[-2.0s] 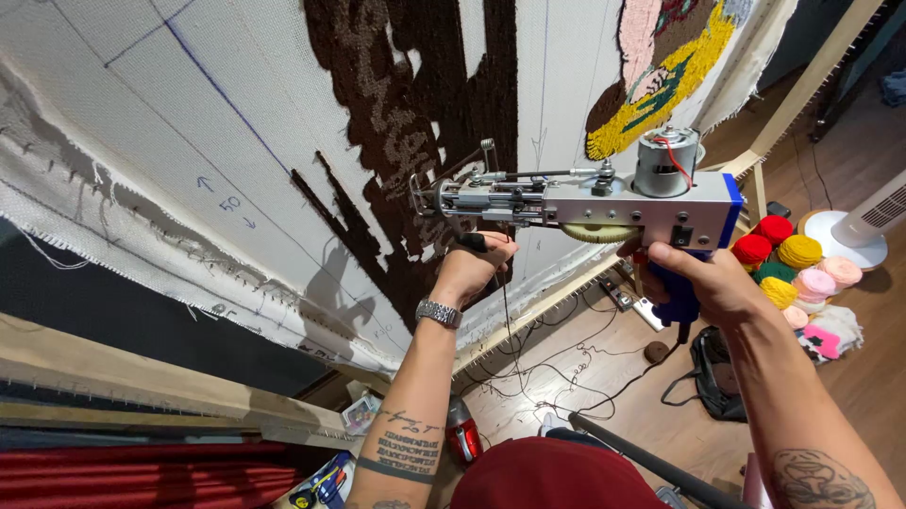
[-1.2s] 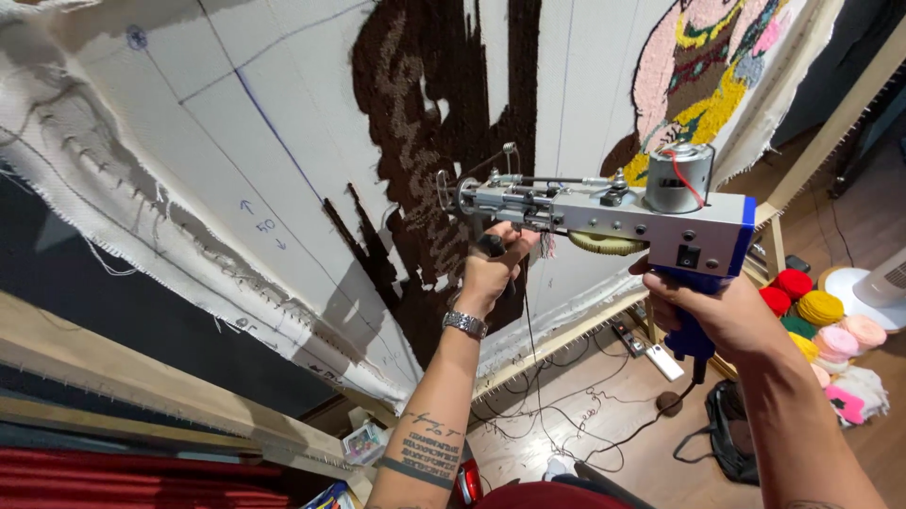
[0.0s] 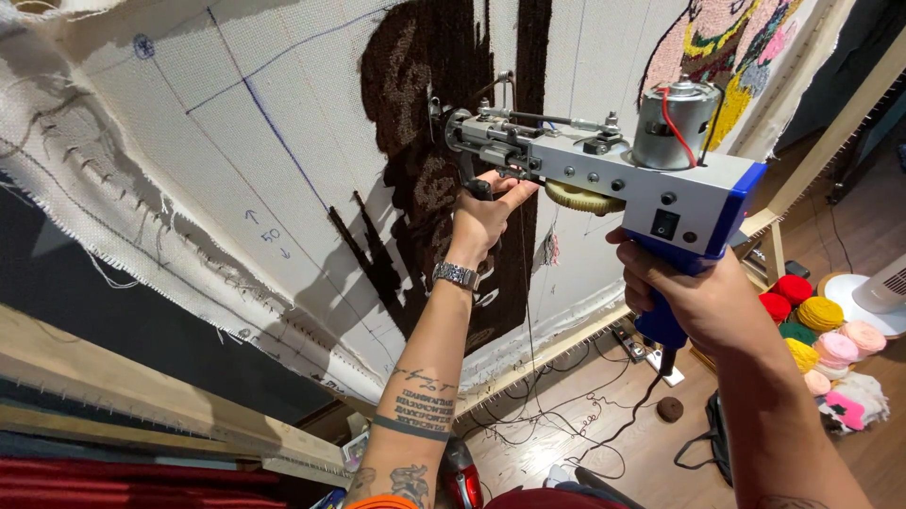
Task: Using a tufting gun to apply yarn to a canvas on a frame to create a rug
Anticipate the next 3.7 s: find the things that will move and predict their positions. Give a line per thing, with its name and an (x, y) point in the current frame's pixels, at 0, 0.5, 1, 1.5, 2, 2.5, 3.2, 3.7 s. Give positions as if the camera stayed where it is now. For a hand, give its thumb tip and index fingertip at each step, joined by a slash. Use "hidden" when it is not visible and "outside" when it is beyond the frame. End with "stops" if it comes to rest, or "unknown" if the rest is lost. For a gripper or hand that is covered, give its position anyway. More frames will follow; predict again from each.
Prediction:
silver and blue tufting gun: (612, 170) (611, 166) (625, 173) (621, 173) (563, 195) (562, 180) (558, 175) (574, 169)
strand of brown yarn: (527, 283) (522, 275) (527, 283) (528, 284) (502, 280) (510, 269) (502, 261) (500, 266)
left hand: (534, 182)/(515, 195) (529, 177)/(513, 186) (536, 187)/(520, 191) (534, 184)/(514, 198) (499, 170)/(501, 181) (484, 175)/(475, 165) (482, 170)/(475, 162) (485, 170)/(481, 170)
right hand: (624, 255)/(614, 242) (619, 242)/(608, 241) (638, 260)/(621, 246) (632, 261)/(616, 245) (574, 265)/(572, 240) (547, 242)/(554, 253) (550, 243)/(547, 236) (562, 237)/(546, 240)

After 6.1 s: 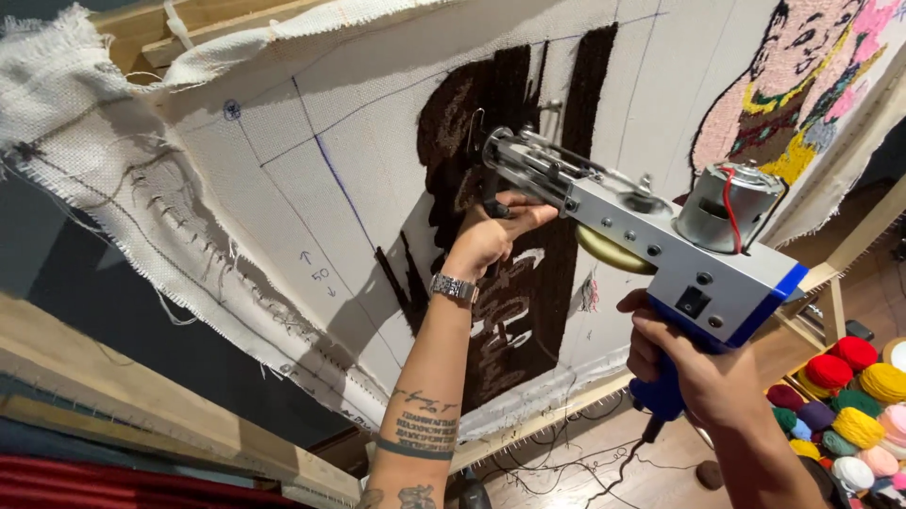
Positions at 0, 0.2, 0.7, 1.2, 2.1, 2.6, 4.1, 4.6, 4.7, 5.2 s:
silver and blue tufting gun: (640, 229) (653, 236) (723, 249) (711, 245) (614, 402) (593, 468) (608, 410) (611, 467) (608, 483) (551, 508)
strand of brown yarn: (556, 332) (568, 346) (594, 368) (573, 374) (513, 473) (513, 473) hidden hidden (535, 404) (545, 385)
left hand: (541, 218)/(530, 211) (548, 225)/(539, 203) (605, 253)/(612, 250) (586, 274)/(584, 277) (513, 357)/(511, 361) (513, 391)/(520, 380) (529, 363)/(528, 359) (533, 405)/(536, 402) (526, 414)/(528, 406) (477, 454)/(476, 443)
right hand: (636, 316)/(620, 305) (662, 333)/(643, 314) (742, 374)/(706, 336) (737, 369)/(697, 337) (643, 364)/(593, 332) (594, 362)/(593, 367) (649, 420)/(607, 389) (553, 400)/(523, 377) (534, 411)/(516, 406) (588, 354)/(582, 351)

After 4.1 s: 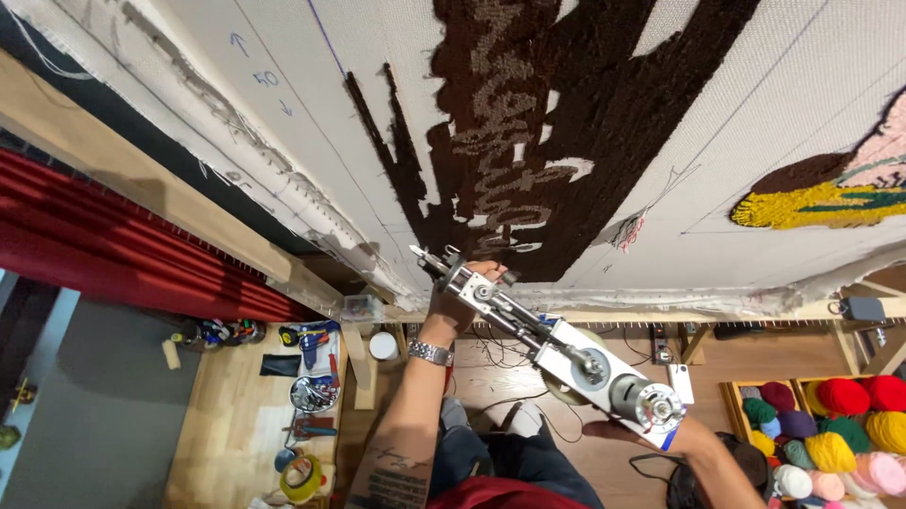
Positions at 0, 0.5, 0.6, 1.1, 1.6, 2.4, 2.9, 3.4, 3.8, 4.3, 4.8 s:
silver and blue tufting gun: (569, 359) (542, 409) (529, 421) (462, 416) (528, 409) (567, 491) (547, 495) outside outside outside (518, 503)
strand of brown yarn: hidden hidden (474, 334) (492, 322) (632, 452) hidden hidden hidden hidden outside (695, 424)
left hand: (503, 283)/(506, 278) (486, 326)/(493, 323) (474, 332)/(481, 323) (407, 346)/(414, 334) (443, 388)/(442, 348) (471, 479)/(454, 459) (453, 505)/(433, 478) outside outside outside (335, 506)/outside
right hand: (595, 401)/(571, 348) (502, 336)/(484, 297) (477, 336)/(462, 322) (572, 303)/(569, 297) (686, 401)/(690, 387) outside outside outside outside outside (692, 260)/(691, 259)

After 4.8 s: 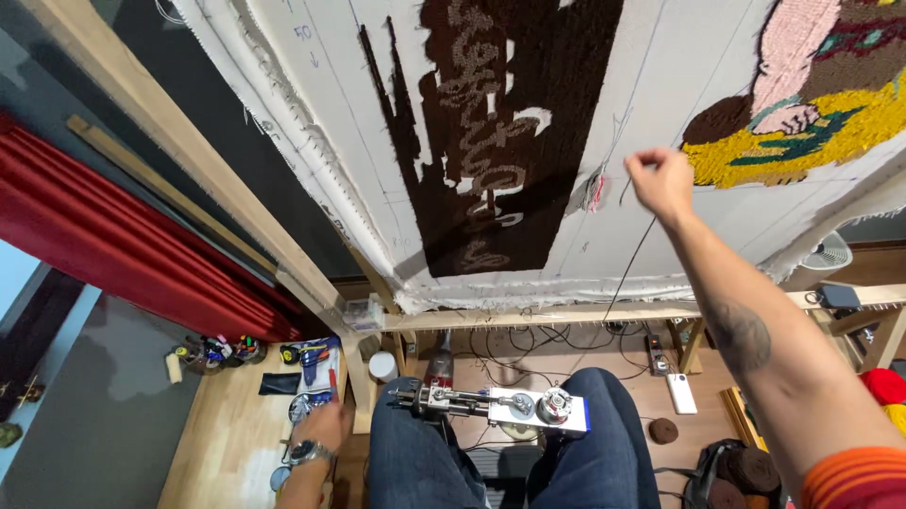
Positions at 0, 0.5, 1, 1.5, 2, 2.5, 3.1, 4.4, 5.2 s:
strand of brown yarn: (636, 254) (588, 265) (488, 325) (469, 347) (479, 339) (469, 352) (489, 364) (449, 389) (444, 397)
yarn threader with pink tassel: (597, 189) (582, 175) hidden hidden hidden hidden hidden hidden hidden
left hand: (345, 416)/(338, 425) (460, 300)/(449, 296) (482, 327)/(486, 322) (467, 354)/(472, 329) (418, 359)/(421, 355) (470, 362)/(475, 338) (440, 370)/(443, 361) (434, 403)/(435, 381) (442, 404)/(441, 394)
right hand: (629, 159)/(631, 163) (561, 158)/(567, 165) (487, 313)/(485, 312) (472, 347)/(462, 326) (539, 326)/(529, 327) (477, 357)/(466, 350) (534, 367)/(530, 363) (460, 395)/(458, 388) (446, 402)/(439, 394)

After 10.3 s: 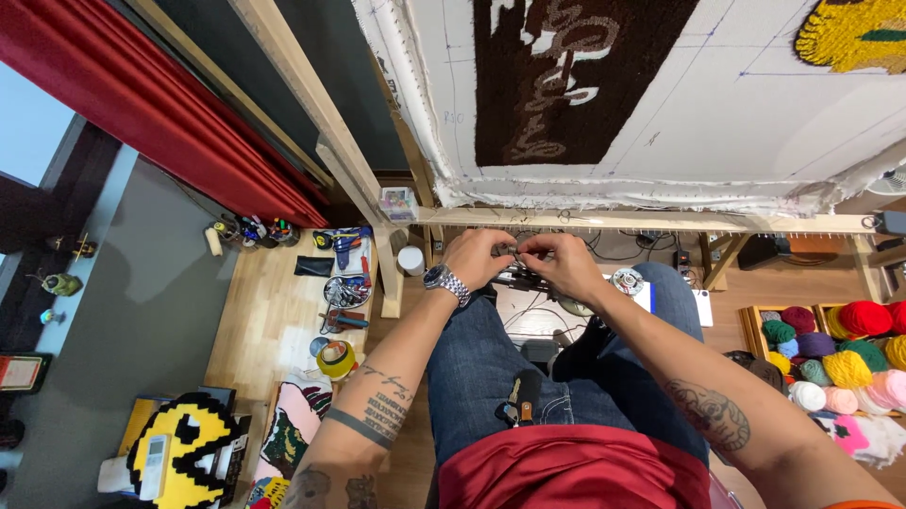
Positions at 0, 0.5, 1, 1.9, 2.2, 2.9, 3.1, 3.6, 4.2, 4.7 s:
strand of brown yarn: (517, 253) (514, 248) (514, 248) (477, 233) (470, 240) (462, 249) (464, 252) (462, 257) (460, 255) (469, 254)
left hand: (511, 257)/(517, 244) (508, 258)/(512, 243) (505, 254)/(511, 244) (418, 250)/(430, 251) (438, 283)/(445, 270) (445, 282)/(448, 269) (448, 280)/(449, 269) (446, 280)/(447, 267) (450, 274)/(452, 266) (449, 270)/(451, 262)
right hand: (520, 259)/(517, 253) (518, 255)/(515, 247) (518, 257)/(513, 242) (484, 225)/(480, 221) (476, 237)/(475, 231) (468, 254)/(461, 250) (468, 259)/(464, 254) (468, 264)/(469, 260) (462, 259)/(468, 260) (471, 255)/(474, 252)

